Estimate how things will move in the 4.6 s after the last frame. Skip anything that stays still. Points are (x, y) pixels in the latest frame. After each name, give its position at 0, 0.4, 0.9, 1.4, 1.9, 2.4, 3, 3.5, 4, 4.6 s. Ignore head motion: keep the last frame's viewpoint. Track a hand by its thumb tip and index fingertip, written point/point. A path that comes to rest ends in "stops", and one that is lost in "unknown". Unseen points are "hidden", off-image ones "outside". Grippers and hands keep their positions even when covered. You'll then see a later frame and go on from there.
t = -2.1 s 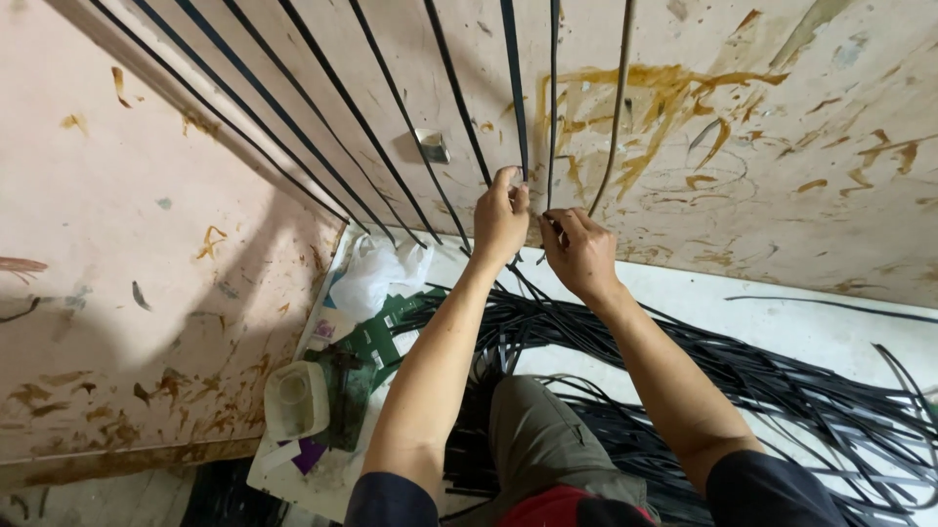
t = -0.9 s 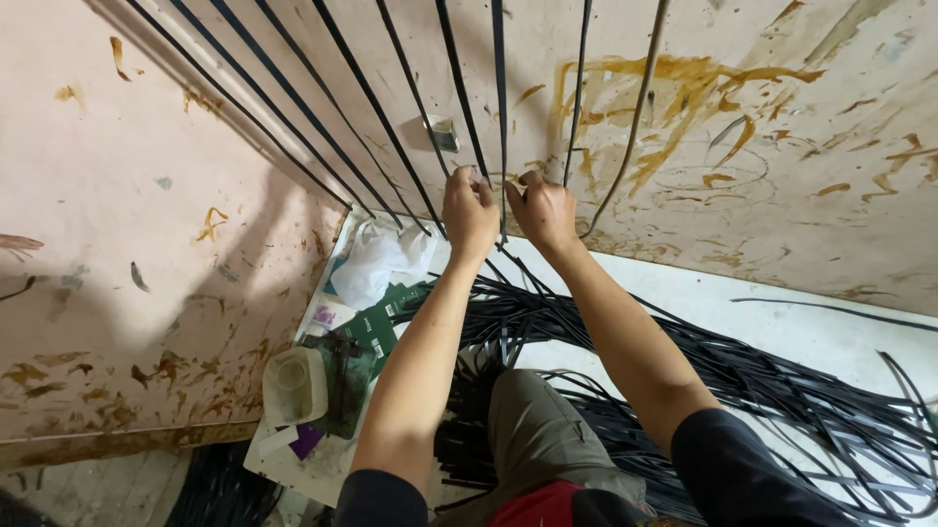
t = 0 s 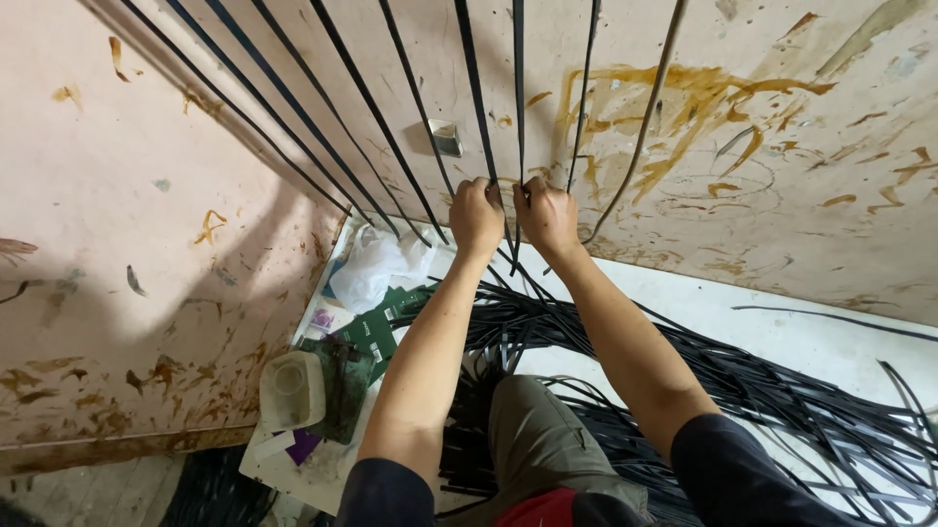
left hand: (492, 185)/(491, 187) (475, 194)/(477, 194) (477, 193)/(477, 197) (475, 195)/(477, 197) (477, 195)/(476, 197) (483, 234)/(483, 234) (508, 360)/(506, 353) (512, 487)/(509, 485) outside outside
right hand: (518, 189)/(527, 195) (540, 197)/(550, 203) (529, 203)/(539, 208) (523, 201)/(534, 206) (523, 205)/(537, 212) (528, 240)/(535, 244) (541, 331)/(542, 336) (542, 429)/(549, 439) (501, 466)/(523, 487) outside

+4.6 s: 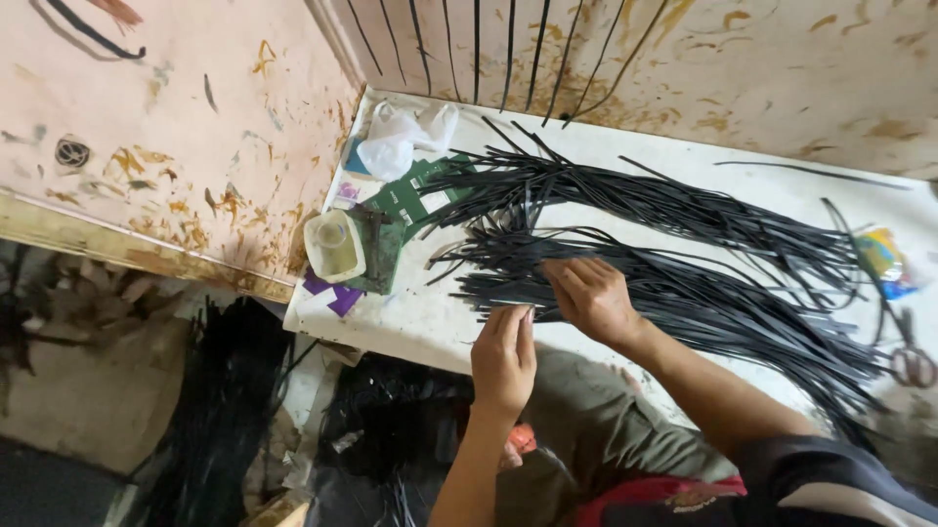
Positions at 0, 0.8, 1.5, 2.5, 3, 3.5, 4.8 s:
long thin black strip: hidden hidden (625, 285) (575, 289) (645, 301) (718, 318) outside
left hand: (529, 314)/(531, 306) (595, 360)/(591, 364) (630, 359)/(624, 361) (610, 332)/(605, 330) (637, 305)/(637, 299) (697, 320)/(699, 318) outside
right hand: (549, 272)/(548, 276) (600, 327)/(601, 324) (616, 298)/(616, 296) (563, 296)/(563, 289) (641, 312)/(646, 306) (737, 327)/(738, 319) outside

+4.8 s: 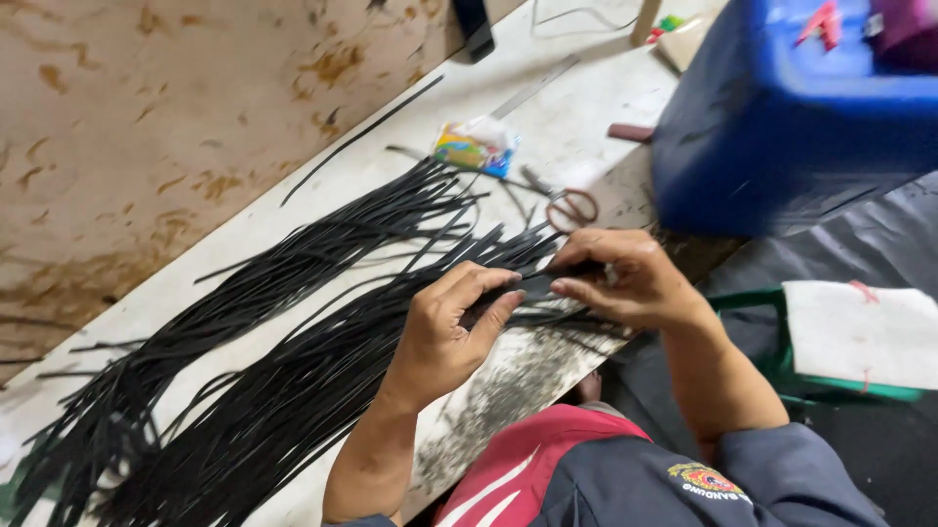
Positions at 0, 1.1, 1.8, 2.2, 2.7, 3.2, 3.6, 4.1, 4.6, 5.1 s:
long thin black strip: (533, 277) (785, 153) outside outside outside outside outside outside outside outside
left hand: (515, 290)/(519, 279) (734, 151)/(739, 142) outside outside outside outside outside outside outside outside
right hand: (550, 283)/(549, 270) (836, 165)/(836, 151) outside outside outside outside outside outside outside outside

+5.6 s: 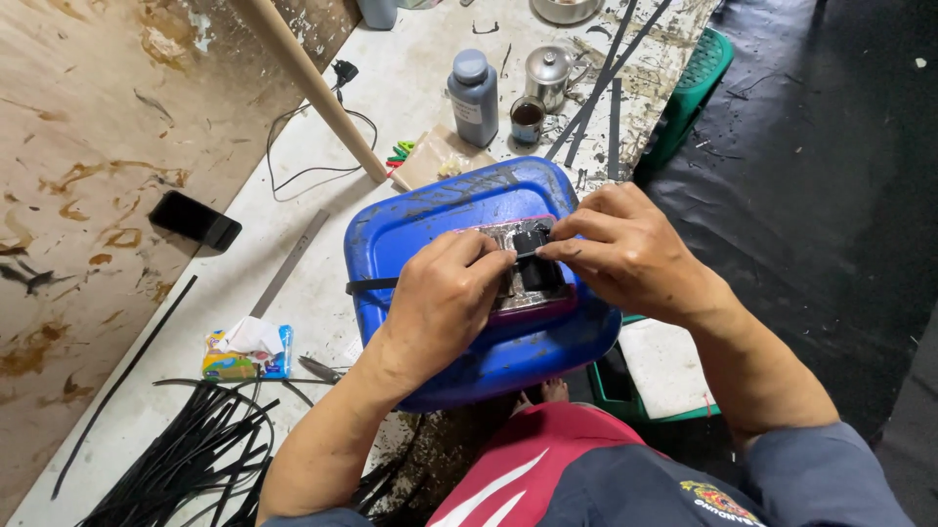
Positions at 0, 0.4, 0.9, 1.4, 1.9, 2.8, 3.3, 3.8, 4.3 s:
right hand: (557, 247)/(550, 259) (548, 246)/(542, 257) (547, 249)/(539, 260) (548, 246)/(541, 256) (545, 249)/(540, 260) (562, 249)/(558, 254) (569, 247)/(566, 256) (567, 251)/(563, 258) (574, 248)/(570, 252)

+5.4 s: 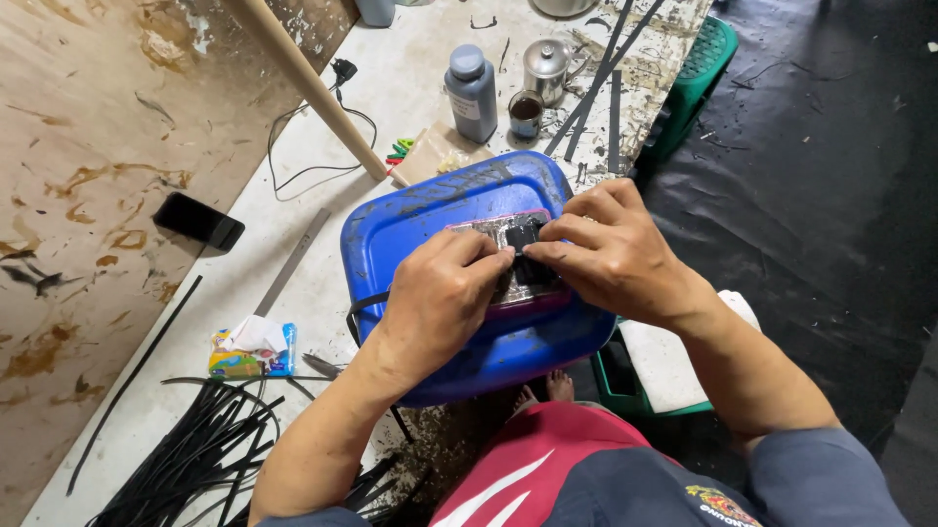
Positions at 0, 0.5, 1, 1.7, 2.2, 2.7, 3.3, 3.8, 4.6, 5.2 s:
long thin black strip: (520, 252) (519, 252) (519, 254) (537, 253) (540, 254) (545, 254) (542, 254) (540, 254) (533, 258) (545, 259)
right hand: (538, 247)/(535, 255) (541, 247)/(535, 257) (541, 247)/(532, 257) (575, 241)/(571, 249) (579, 242)/(576, 251) (591, 246)/(588, 254) (579, 245)/(583, 254) (574, 247)/(575, 256) (559, 249)/(560, 259) (582, 249)/(582, 256)

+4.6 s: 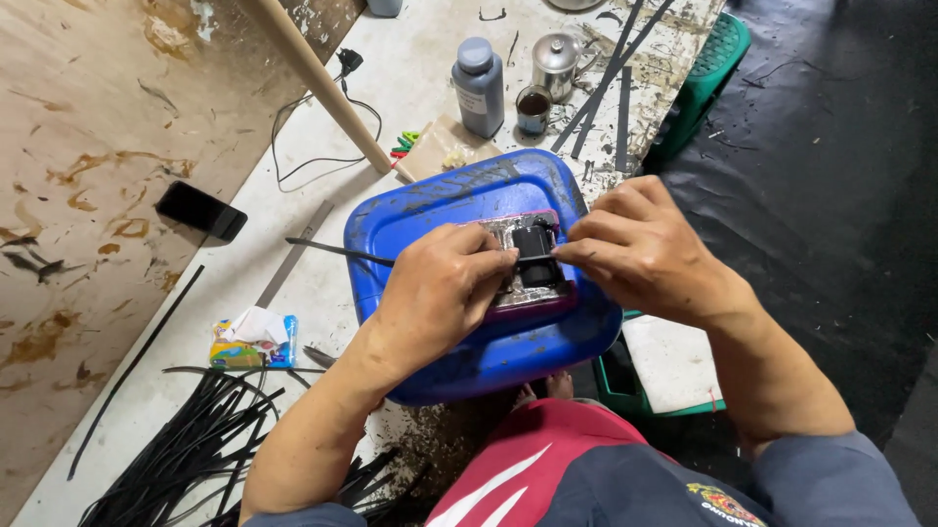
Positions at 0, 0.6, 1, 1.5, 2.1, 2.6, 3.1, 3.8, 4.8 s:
left hand: (501, 265)/(513, 271) (501, 267)/(515, 271) (504, 267)/(515, 271) (503, 267)/(515, 272) (504, 267)/(516, 267) (503, 265)/(517, 268) (500, 266)/(514, 271) (502, 264)/(513, 268) (492, 263)/(526, 251)
right hand: (566, 250)/(566, 259) (589, 250)/(589, 257) (548, 253)/(553, 260) (556, 254)/(556, 262) (549, 251)/(548, 255) (578, 254)/(573, 254) (584, 251)/(583, 253) (586, 245)/(583, 258) (589, 249)/(576, 258)

